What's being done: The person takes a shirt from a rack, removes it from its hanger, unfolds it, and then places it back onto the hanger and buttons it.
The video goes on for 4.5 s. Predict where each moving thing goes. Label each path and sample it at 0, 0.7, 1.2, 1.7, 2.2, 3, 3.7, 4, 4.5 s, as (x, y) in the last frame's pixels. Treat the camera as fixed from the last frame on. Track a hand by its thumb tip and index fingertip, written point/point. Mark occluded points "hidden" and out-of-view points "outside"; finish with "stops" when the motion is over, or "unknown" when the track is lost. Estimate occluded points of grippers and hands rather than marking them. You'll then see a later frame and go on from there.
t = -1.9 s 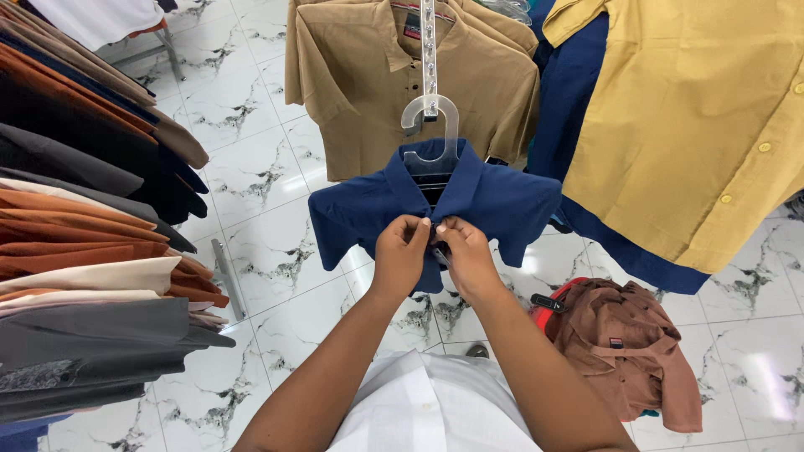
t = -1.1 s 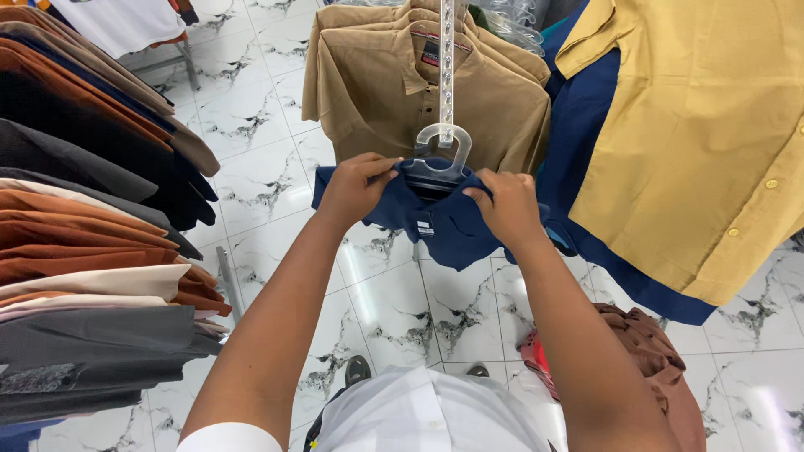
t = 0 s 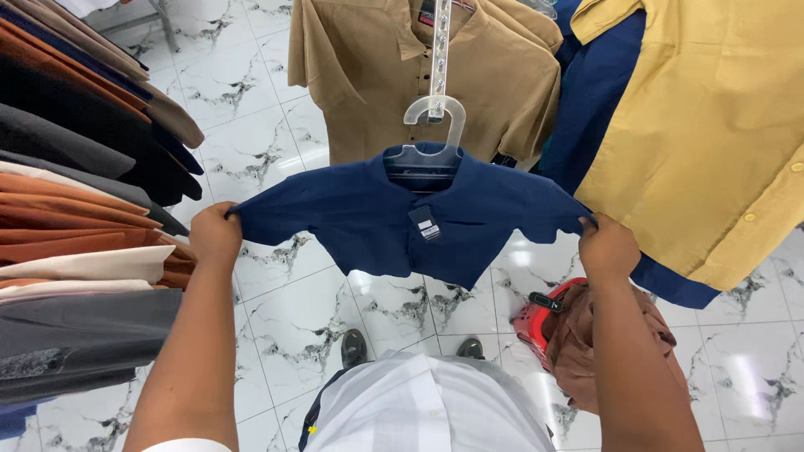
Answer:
navy blue short-sleeved shirt on a clear hanger: (417, 226) (429, 206) (430, 235) (437, 257) (441, 265) (413, 322) (368, 329) (380, 321) (405, 306)
left hand: (231, 218)/(241, 212) (345, 203)/(332, 206) (355, 244)/(354, 243) (337, 291)/(343, 289) (336, 337)/(345, 332) (320, 396)/(330, 397) outside outside (294, 431)/(310, 426)
right hand: (581, 222)/(585, 229) (474, 209)/(501, 200) (500, 263)/(512, 283) (541, 245)/(528, 254) (552, 303)/(543, 320) (529, 408)/(486, 404) (419, 388)/(434, 359) (399, 387)/(411, 352) (504, 397)/(495, 408)

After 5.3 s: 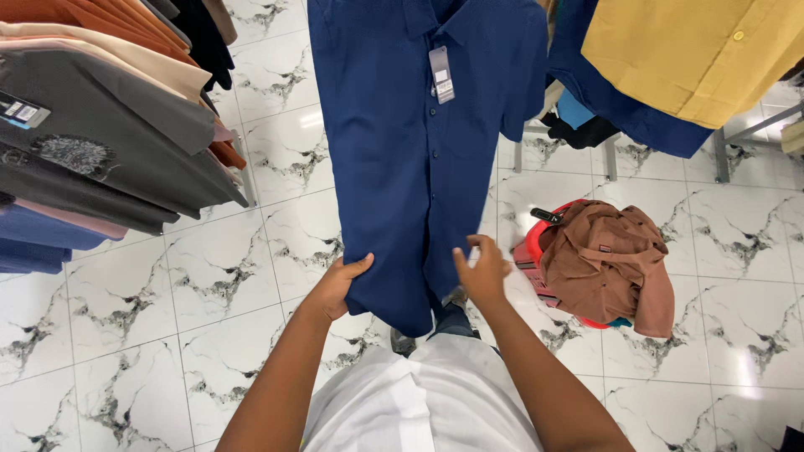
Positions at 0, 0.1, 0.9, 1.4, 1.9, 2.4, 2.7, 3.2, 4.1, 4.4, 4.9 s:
navy blue short-sleeved shirt on a clear hanger: (421, 144) (411, 143) (391, 135) (440, 120) (449, 113) (455, 95) (457, 81) (453, 66) (444, 65) (453, 64) (463, 62)
left hand: (376, 256)/(375, 246) (377, 259)/(378, 251) (325, 247)/(333, 251) (423, 228)/(420, 221) (445, 223)/(443, 221) (452, 208)/(446, 206) (469, 194)/(465, 193) (459, 145)/(456, 146) (448, 147)/(447, 146) (468, 149)/(466, 148) (485, 141)/(484, 140)
right hand: (464, 249)/(481, 240) (440, 246)/(453, 237) (421, 228)/(415, 227) (446, 224)/(443, 224) (474, 216)/(472, 221) (479, 201)/(476, 201) (492, 187)/(493, 187) (484, 150)/(484, 150) (471, 147)/(465, 152) (480, 151)/(473, 157) (495, 143)/(491, 147)

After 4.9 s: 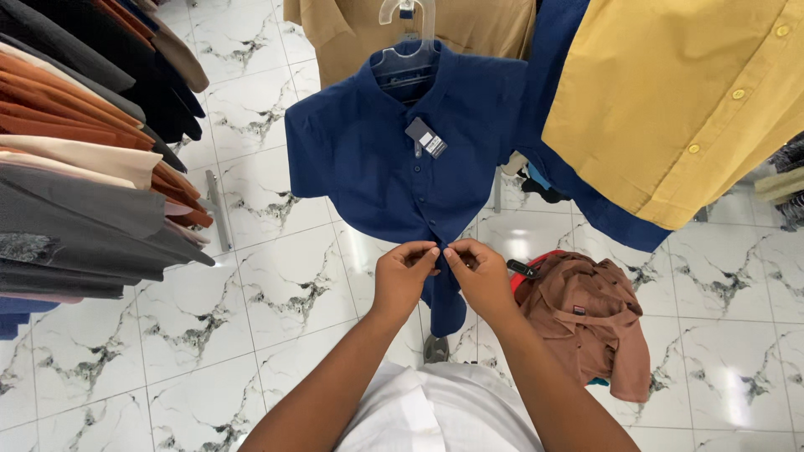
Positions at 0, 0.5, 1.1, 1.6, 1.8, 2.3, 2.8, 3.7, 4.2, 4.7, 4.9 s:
navy blue short-sleeved shirt on a clear hanger: (415, 163) (405, 163) (397, 168) stops
left hand: (437, 248)/(438, 243) (425, 249)/(425, 242) (406, 249)/(409, 241) (396, 242)/(401, 240) (389, 241)/(399, 239) (390, 244)/(394, 239) (398, 250)/(402, 241) (405, 258)/(401, 238) stops
right hand: (449, 244)/(446, 246) (437, 246)/(435, 247) (417, 253)/(412, 248) (396, 254)/(398, 248) (398, 259)/(401, 247) (405, 255)/(403, 251) (413, 258)/(411, 256) (417, 257)/(416, 256) (414, 254)/(412, 253) stops

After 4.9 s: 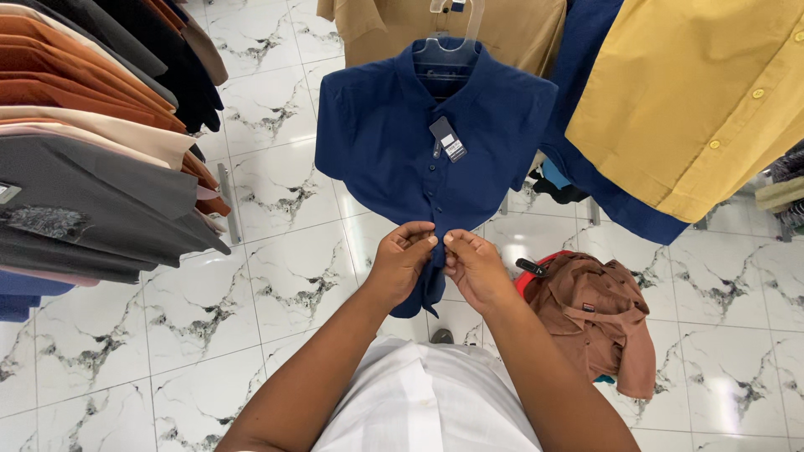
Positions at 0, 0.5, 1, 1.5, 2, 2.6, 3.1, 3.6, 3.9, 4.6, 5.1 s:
navy blue short-sleeved shirt on a clear hanger: (432, 153) (431, 150) (430, 155) (432, 149) (434, 155) (428, 155) (428, 189) (440, 187) (443, 180) (435, 90) (435, 149)
left hand: (434, 241)/(432, 226) (431, 245)/(430, 238) (428, 243)/(427, 226) (428, 249)/(429, 230) (431, 253)/(433, 236) (420, 259)/(416, 254) (389, 279)/(382, 268) (387, 301)/(393, 301) (377, 254)/(368, 244) (376, 67)/(367, 6) (357, 136)/(346, 131)
right hand: (445, 238)/(443, 239) (446, 245)/(441, 250) (439, 243)/(437, 247) (438, 249)/(438, 252) (441, 257)/(443, 261) (453, 248)/(451, 244) (438, 257)/(449, 247) (497, 264)/(484, 265) (517, 286)/(526, 281) (490, 120)/(503, 100) (504, 196)/(507, 197)

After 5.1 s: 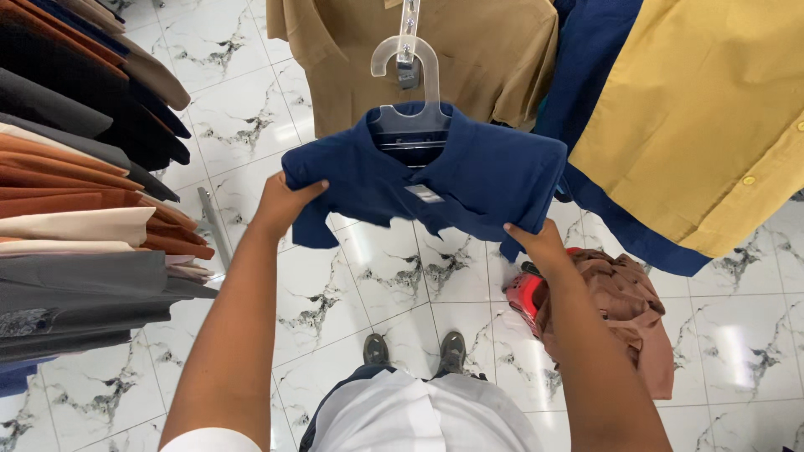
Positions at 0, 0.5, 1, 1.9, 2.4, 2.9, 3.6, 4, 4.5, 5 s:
navy blue short-sleeved shirt on a clear hanger: (425, 186) (431, 236) (431, 238) (435, 240) (422, 255) (418, 270) (422, 296) (418, 268) (442, 209) (465, 185)
left hand: (334, 186)/(322, 177) (377, 287)/(362, 272) (330, 286)/(341, 301) (341, 339)/(344, 336) (344, 354)/(346, 357) (338, 396)/(341, 387) (308, 403)/(314, 422) (309, 393)/(317, 401) (359, 358)/(361, 356) (348, 266)/(347, 260)
right hand: (506, 229)/(510, 227) (492, 290)/(493, 279) (535, 267)/(531, 288) (542, 292)/(538, 308) (509, 349)/(507, 345) (506, 394)/(498, 394) (533, 395)/(526, 406) (541, 372)/(535, 372) (532, 338)/(535, 345) (567, 292)/(566, 302)

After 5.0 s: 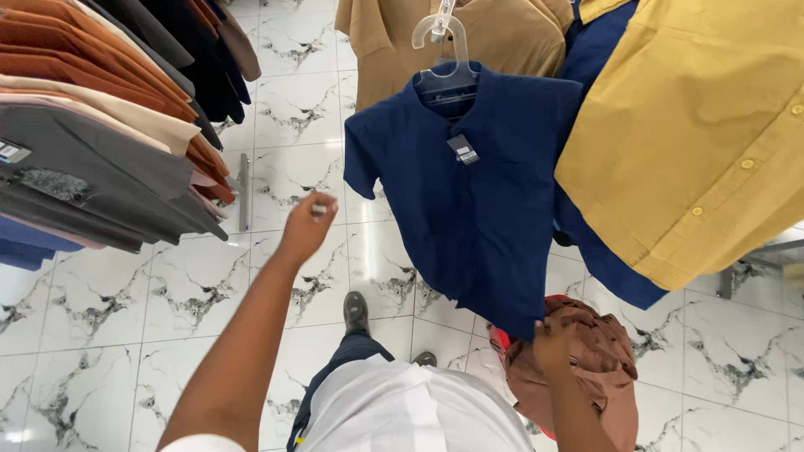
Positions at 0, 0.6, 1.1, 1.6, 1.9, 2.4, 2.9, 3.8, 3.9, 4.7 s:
navy blue short-sleeved shirt on a clear hanger: (467, 195) (434, 155) (371, 119) (410, 128) (440, 143) (436, 147) (420, 152) (429, 130) (428, 113) (435, 128)
left hand: (337, 211)/(338, 207) (337, 128)/(337, 114) (256, 114)/(262, 106) (349, 131)/(365, 130) (372, 159)/(375, 173) (375, 132)/(371, 141) (317, 120)/(299, 117) (346, 116)/(351, 109) (347, 70)/(347, 64) outside
right hand: (537, 318)/(535, 328) (460, 227)/(454, 221) (398, 190)/(410, 188) (488, 139)/(473, 136) (465, 169)/(458, 170) (474, 158)/(474, 162) (479, 173)/(479, 169) (507, 170)/(496, 171) (534, 139)/(526, 140) (486, 113)/(488, 100)

